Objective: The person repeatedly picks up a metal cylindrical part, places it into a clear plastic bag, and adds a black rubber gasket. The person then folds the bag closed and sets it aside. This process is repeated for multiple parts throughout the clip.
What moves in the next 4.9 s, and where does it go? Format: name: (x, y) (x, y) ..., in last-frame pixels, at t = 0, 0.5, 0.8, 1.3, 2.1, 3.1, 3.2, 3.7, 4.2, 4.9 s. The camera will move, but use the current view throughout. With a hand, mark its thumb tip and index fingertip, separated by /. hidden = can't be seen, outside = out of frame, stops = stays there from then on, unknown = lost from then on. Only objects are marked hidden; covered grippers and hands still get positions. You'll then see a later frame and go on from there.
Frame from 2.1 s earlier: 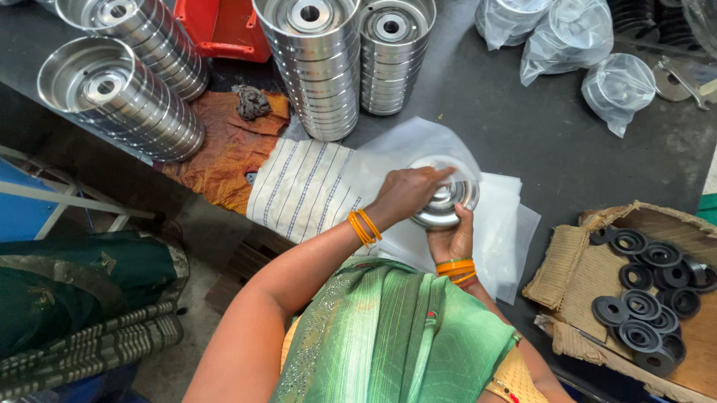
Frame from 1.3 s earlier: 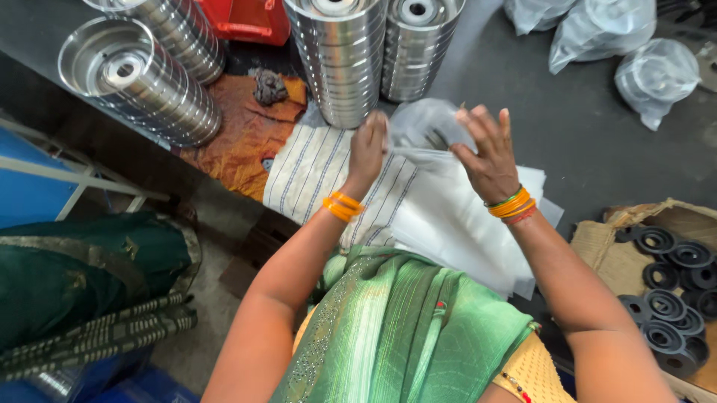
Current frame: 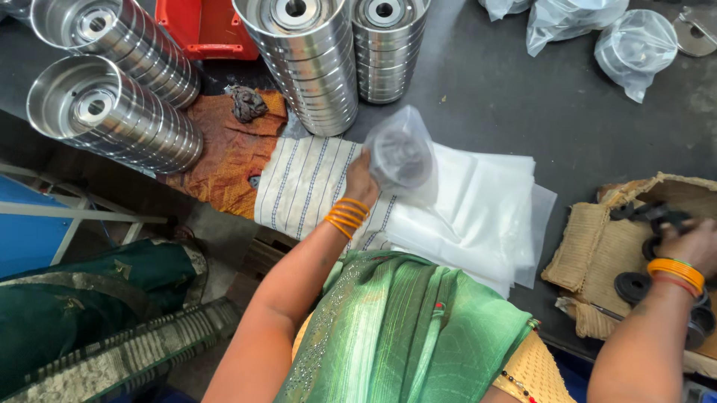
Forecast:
round steel pulley: (400, 157) (394, 162) (394, 165) (407, 168) (401, 161) (632, 34) (647, 31) (653, 26) stops
clear plastic bag: (403, 154) (400, 151) (398, 150) (415, 142) (405, 150) (633, 30) (648, 25) stops
clear plastic bag: hidden hidden hidden hidden hidden hidden hidden (472, 198) (452, 176) (371, 140)
left hand: (365, 149)/(377, 146) (376, 164)/(370, 142) (399, 175)/(388, 149) (423, 176)/(423, 166) (417, 152)/(403, 128) (395, 197)/(385, 172) (393, 195)/(385, 171) (393, 194)/(386, 173) (409, 169)/(408, 162) (340, 137)/(332, 122)
right hand: (663, 221)/(686, 223) (405, 147)/(410, 139) (392, 147)/(388, 133) (383, 191)/(372, 177) (391, 149)/(391, 134) (600, 63)/(625, 47) (612, 62)/(637, 45) (487, 166)/(498, 153) (445, 186)/(452, 181) (428, 109)/(426, 94)

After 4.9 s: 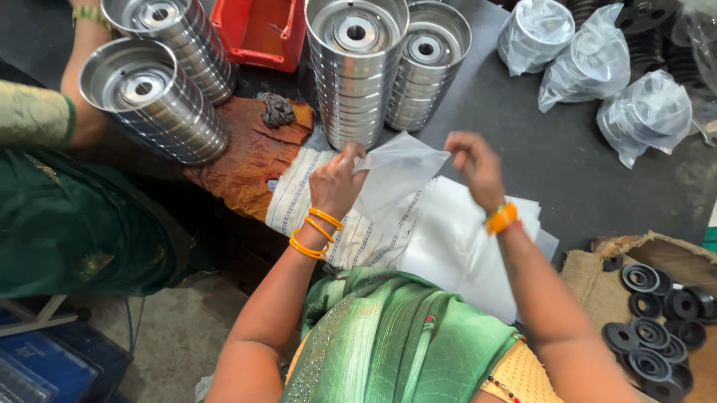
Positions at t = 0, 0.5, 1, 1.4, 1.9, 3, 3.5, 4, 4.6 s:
round steel pulley: (430, 40) (433, 74) (472, 224) (441, 174) (426, 175) (415, 182) (405, 185) stops
clear plastic bag: (398, 177) (392, 197) (446, 179) (442, 172) (432, 170) (414, 180) (407, 181) stops
left hand: (365, 169)/(360, 155) (398, 180)/(392, 173) (473, 196)/(482, 186) (493, 238)/(506, 231) (400, 130)/(404, 139) (413, 214)/(419, 205) (368, 175)/(372, 173) (409, 202)/(403, 166) (403, 199)/(398, 163)
right hand: (451, 154)/(451, 140) (446, 99)/(463, 79) (478, 228)/(486, 214) (466, 214)/(456, 205) (449, 190)/(456, 185) unknown

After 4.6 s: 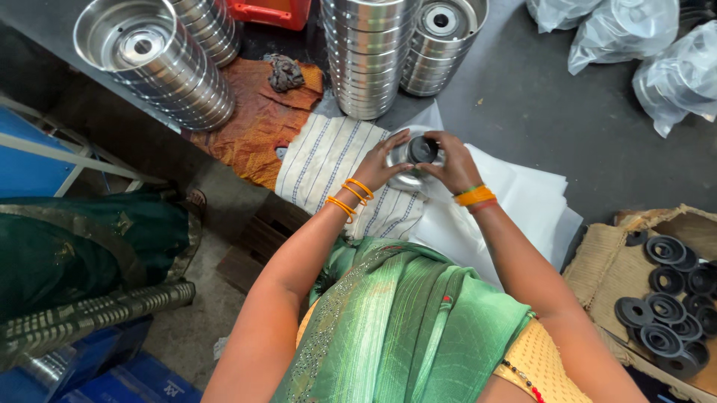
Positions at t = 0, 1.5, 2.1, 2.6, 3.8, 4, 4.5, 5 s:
round steel pulley: (412, 159) (425, 132) (446, 165) outside outside stops
round steel pulley: (447, 16) (447, 16) (447, 16) (447, 16) (447, 16) (447, 16) (447, 16) (453, 37)
clear plastic bag: (417, 148) (437, 114) (447, 163) outside outside stops
clear plastic bag: hidden hidden hidden hidden (484, 201) (489, 190) (425, 161) (401, 166)
black rubber gasket: (422, 149) hidden (420, 188) hidden hidden hidden hidden hidden
left hand: (412, 170)/(408, 131) (436, 176)/(440, 155) (396, 208)/(381, 162) (403, 203)/(393, 170) (411, 182)/(407, 169) (457, 198)/(450, 193) (393, 154)/(377, 145) (377, 173)/(393, 162)
right hand: (421, 169)/(429, 138) (395, 167)/(382, 149) (427, 172)/(441, 150) (636, 110)/(664, 101) (487, 211)/(490, 209) (482, 208)/(488, 202) (469, 170)/(476, 154) (457, 70)/(466, 51)

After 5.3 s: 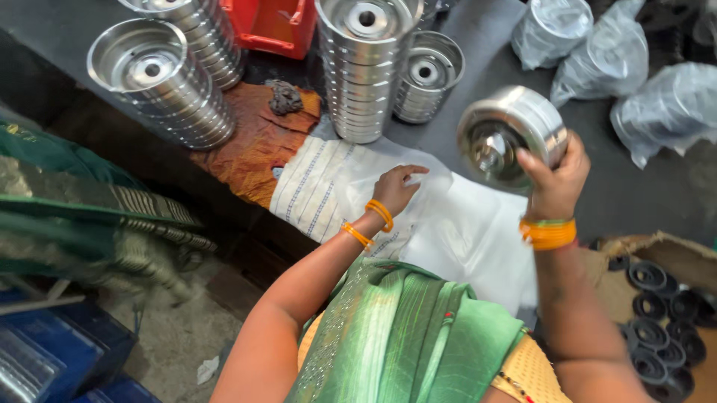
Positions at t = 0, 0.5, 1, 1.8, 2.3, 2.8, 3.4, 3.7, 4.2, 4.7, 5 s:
round steel pulley: (510, 135) (442, 197) (423, 202) (412, 189) (417, 186) (401, 189) (405, 186) (401, 185) (405, 185) stops
clear plastic bag: (398, 179) (449, 188) (438, 194) (409, 187) (418, 184) (403, 182) (406, 172) (411, 165) (416, 153) (422, 161) (411, 180)
left hand: (420, 186)/(426, 170) (470, 230)/(490, 212) (439, 162)/(439, 165) (392, 227)/(403, 207) (411, 218)/(416, 214) (366, 175)/(372, 175) (406, 198)/(395, 165) (391, 200)/(382, 186) (434, 204)/(434, 190) (436, 193)/(430, 174) (402, 221)/(372, 173)
right hand: (515, 158)/(531, 138) (466, 224)/(459, 220) (445, 207)/(436, 202) (417, 201)/(411, 182) (634, 255)/(671, 259) unknown

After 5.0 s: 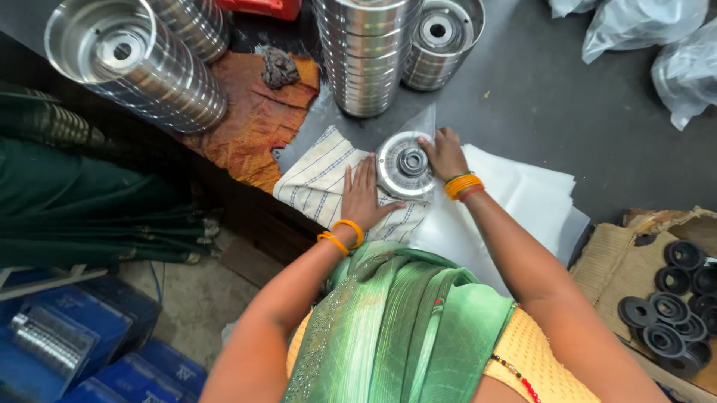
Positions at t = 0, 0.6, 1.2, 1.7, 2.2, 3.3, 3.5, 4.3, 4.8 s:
round steel pulley: (408, 166) (464, 187) (628, 69) (618, 85) stops
round steel pulley: (445, 23) (445, 23) (445, 23) (445, 23) (445, 23) (428, 52) (480, 72) (437, 176) (447, 173)
clear plastic bag: (411, 159) (468, 184) (623, 69) (612, 86) stops
clear plastic bag: hidden hidden hidden (488, 207) (478, 187) (354, 173) (381, 150) (421, 148) (453, 172)
black rubber gasket: (412, 161) (439, 204) hidden hidden hidden hidden hidden hidden hidden
white striped cloth: (330, 185) (330, 185) (330, 185) (349, 179) (333, 188) stops
left hand: (403, 203)/(369, 151) (392, 205)/(381, 168) (394, 202)/(386, 172) (373, 149)/(370, 144) (412, 197)/(410, 185) (318, 184)/(325, 177) (376, 171)/(377, 155) (449, 191)/(469, 169) (459, 234)/(468, 227)
right hand: (422, 136)/(430, 132) (458, 190)/(464, 172) (573, 112)/(590, 93) (462, 218)/(470, 210) (476, 203)/(480, 202) (430, 83)/(436, 65) (473, 92)/(496, 70) (465, 191)/(457, 185) (441, 193)/(448, 181)

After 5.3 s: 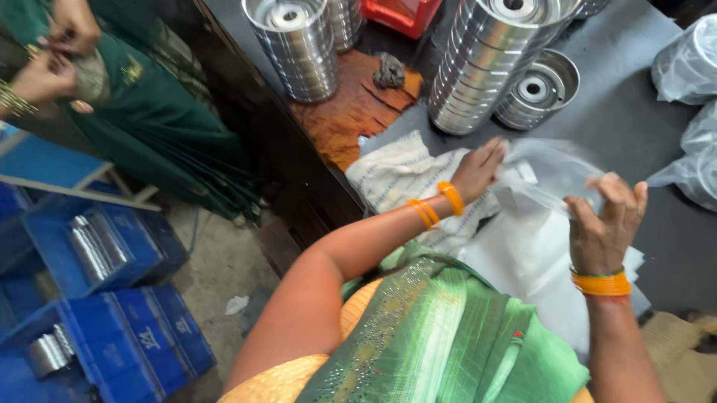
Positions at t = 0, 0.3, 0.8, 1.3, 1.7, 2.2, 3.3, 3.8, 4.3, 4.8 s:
round steel pulley: (538, 185) (479, 182) (482, 183) (468, 185) (461, 188) (464, 192) (450, 219) (469, 189) (476, 207) (586, 194)
clear plastic bag: (543, 177) (484, 173) (488, 180) (479, 183) (473, 185) (480, 180) (470, 203) (478, 184) (478, 202) (596, 187)
black rubber gasket: hidden hidden hidden hidden (640, 267) (467, 184) hidden (476, 186) (476, 217) (576, 198)
left hand: (499, 147)/(501, 154) (457, 199)/(467, 192) (455, 207)/(466, 203) (442, 156)/(453, 162) (459, 188)/(464, 161) (462, 204)/(471, 167) (486, 241)/(485, 221) (460, 206)/(448, 153) (433, 216)/(452, 175) (442, 224)/(443, 182)
right hand: (565, 203)/(566, 198) (471, 188)/(472, 185) unknown

